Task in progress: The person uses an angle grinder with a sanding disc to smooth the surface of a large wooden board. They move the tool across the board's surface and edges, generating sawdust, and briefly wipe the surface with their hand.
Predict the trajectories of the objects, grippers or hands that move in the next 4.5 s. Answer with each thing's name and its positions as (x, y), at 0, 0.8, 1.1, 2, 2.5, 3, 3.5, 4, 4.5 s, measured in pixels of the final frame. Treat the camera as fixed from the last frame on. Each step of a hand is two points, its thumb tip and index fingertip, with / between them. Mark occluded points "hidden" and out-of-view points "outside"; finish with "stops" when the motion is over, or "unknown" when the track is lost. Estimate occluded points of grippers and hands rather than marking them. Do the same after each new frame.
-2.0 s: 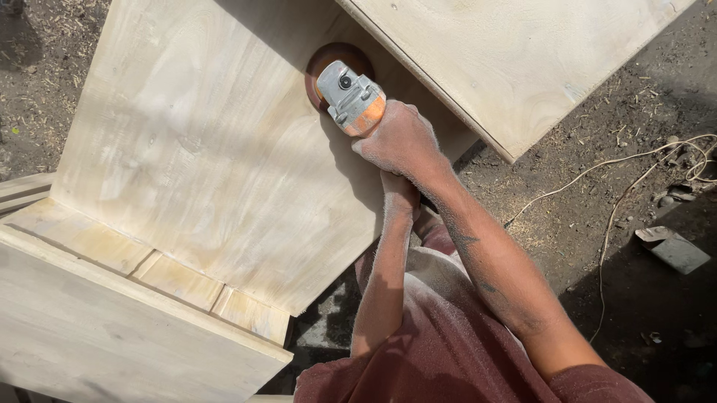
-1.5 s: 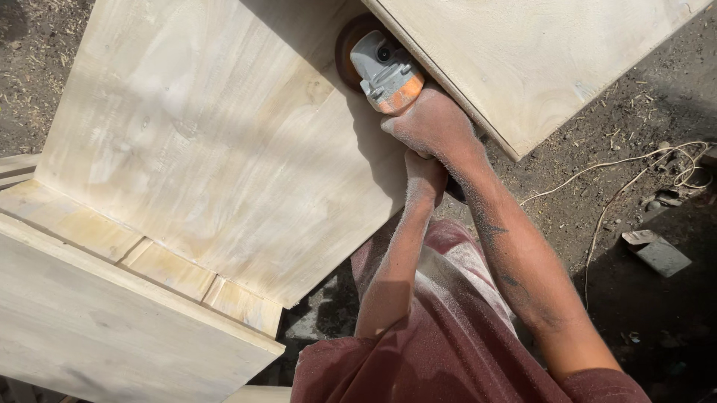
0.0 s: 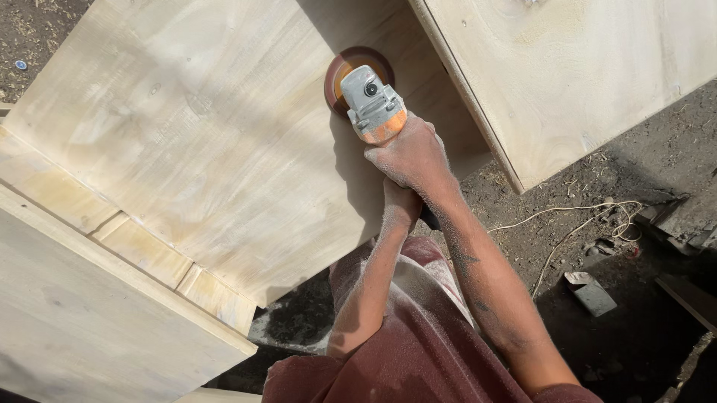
orange and grey corded angle grinder with sanding disc: (379, 118) (396, 59) (431, 117) (435, 117) (474, 179) (443, 126) (383, 34) outside outside
left hand: (434, 176)/(422, 168) (443, 137)/(434, 128) (469, 180)/(455, 165) (474, 178)/(462, 166) (508, 230)/(495, 216) (478, 188)/(463, 177) (432, 113)/(424, 106) (396, 43)/(392, 43) (370, 8)/(371, 16)
right hand: (375, 150)/(390, 130) (383, 96)/(395, 90) (412, 146)/(427, 135) (423, 153)/(435, 145) (461, 208)/(473, 194) (423, 161)/(438, 150) (367, 72)/(382, 63) (318, 2)/outside outside

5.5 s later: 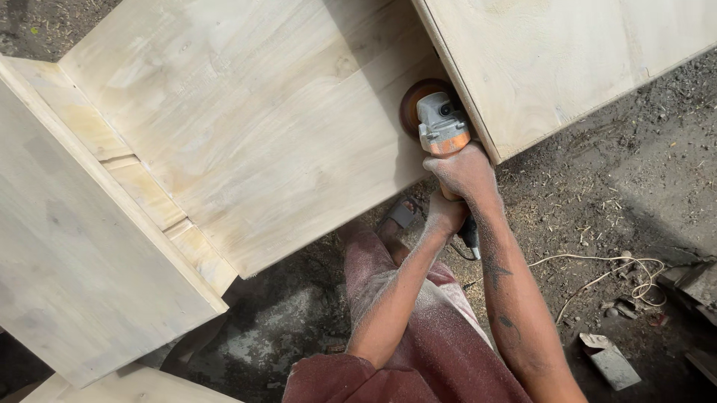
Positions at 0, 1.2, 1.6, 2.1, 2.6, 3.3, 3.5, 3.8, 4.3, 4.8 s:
orange and grey corded angle grinder with sanding disc: (445, 139) (501, 280) (511, 275) (376, 229) (295, 259) (268, 255) (260, 242) (247, 225) (228, 198) (208, 168)
right hand: (430, 166)/(445, 160) (478, 295)/(486, 282) (490, 295)/(498, 281) (357, 258)/(367, 245) (273, 290)/(290, 266) (252, 284)/(274, 258) (240, 273)/(269, 251) (231, 255)/(259, 231) (210, 227)/(232, 205) (192, 198)/(214, 177)

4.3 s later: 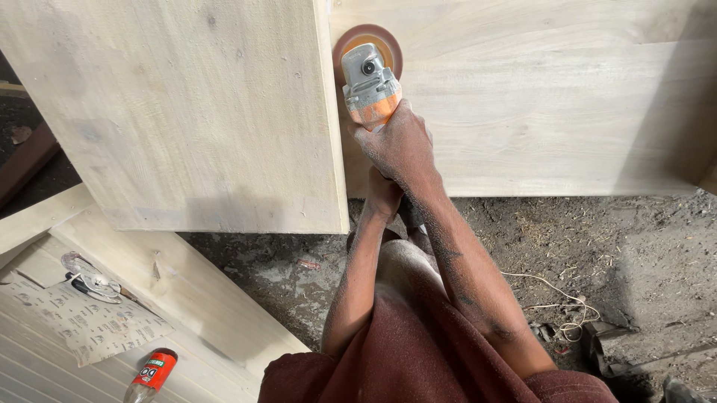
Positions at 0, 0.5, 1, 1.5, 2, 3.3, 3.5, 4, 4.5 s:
orange and grey corded angle grinder with sanding disc: (373, 101) (373, 51) outside outside outside outside outside outside (440, 178)
left hand: (412, 173)/(412, 165) (422, 134)/(421, 128) (426, 84)/(423, 78) (433, 20)/(427, 15) outside outside (661, 0)/(630, 4) (559, 93)/(521, 64) (439, 258)/(417, 211)
right hand: (355, 131)/(384, 115) (353, 84)/(383, 68) (354, 27)/(382, 14) outside outside outside outside (499, 1)/outside (384, 217)/(402, 193)

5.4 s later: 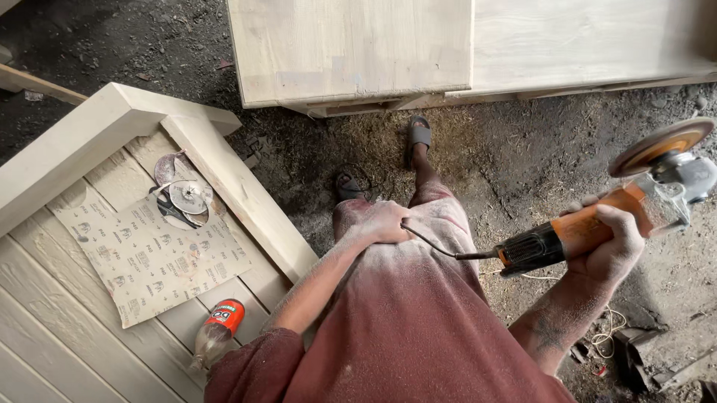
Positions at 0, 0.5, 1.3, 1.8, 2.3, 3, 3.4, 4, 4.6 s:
orange and grey corded angle grinder with sanding disc: (627, 207) (707, 287) outside outside outside outside outside (495, 11) outside
left hand: (408, 233)/(399, 229) (356, 190)/(335, 190) (653, 179)/(636, 170) (547, 178)/(526, 179) (570, 111)/(545, 127) (488, 169)/(471, 179) (716, 20)/(649, 9) outside outside
right hand: (606, 209)/(610, 189) (694, 281)/(690, 263) outside outside outside outside outside (535, 28)/(522, 12) outside

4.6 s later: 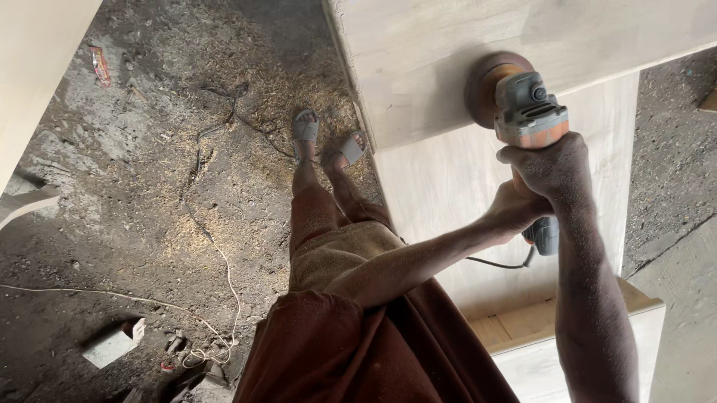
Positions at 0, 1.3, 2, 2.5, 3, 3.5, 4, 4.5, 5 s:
orange and grey corded angle grinder with sanding disc: (531, 128) (546, 116) (685, 76) (541, 101) (440, 122) (632, 79) (467, 117) (461, 126) (438, 133)
left hand: (566, 211)/(555, 199) (592, 197)/(583, 186) (699, 164)/(672, 161) (585, 182)/(571, 172) (498, 196)/(495, 185) (636, 175)/(622, 167) (519, 194)/(515, 187) (507, 209)/(500, 191) (489, 212)/(486, 200)
right hand: (503, 159)/(522, 150) (527, 152)/(546, 145) (652, 100)/(672, 83) (521, 138)/(540, 123) (427, 163)/(448, 151) (589, 113)/(606, 96) (451, 154)/(472, 144) (437, 166)/(455, 156) (421, 169)/(443, 160)

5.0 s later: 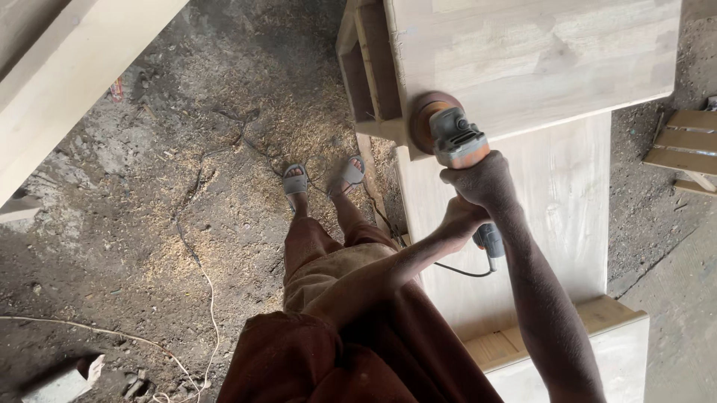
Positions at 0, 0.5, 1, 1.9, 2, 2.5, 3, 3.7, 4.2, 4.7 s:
orange and grey corded angle grinder with sanding disc: (462, 148) (453, 149) (457, 147) (552, 132) (564, 128) (625, 114) (606, 115) (607, 113) (639, 101) (526, 105)
left hand: (506, 216)/(500, 208) (501, 217)/(495, 216) (504, 213)/(499, 210) (575, 203)/(570, 198) (586, 198)/(580, 193) (633, 185)/(627, 184) (606, 186)/(602, 188) (604, 181)/(599, 185) (624, 170)/(613, 174) (545, 181)/(537, 183)
right hand: (449, 177)/(466, 171) (445, 182)/(462, 175) (448, 179)/(464, 170) (534, 158)/(548, 154) (548, 154)/(561, 149) (611, 139)/(620, 133) (599, 141)/(606, 137) (592, 141)/(599, 138) (621, 119)/(628, 114) (501, 143)/(515, 141)

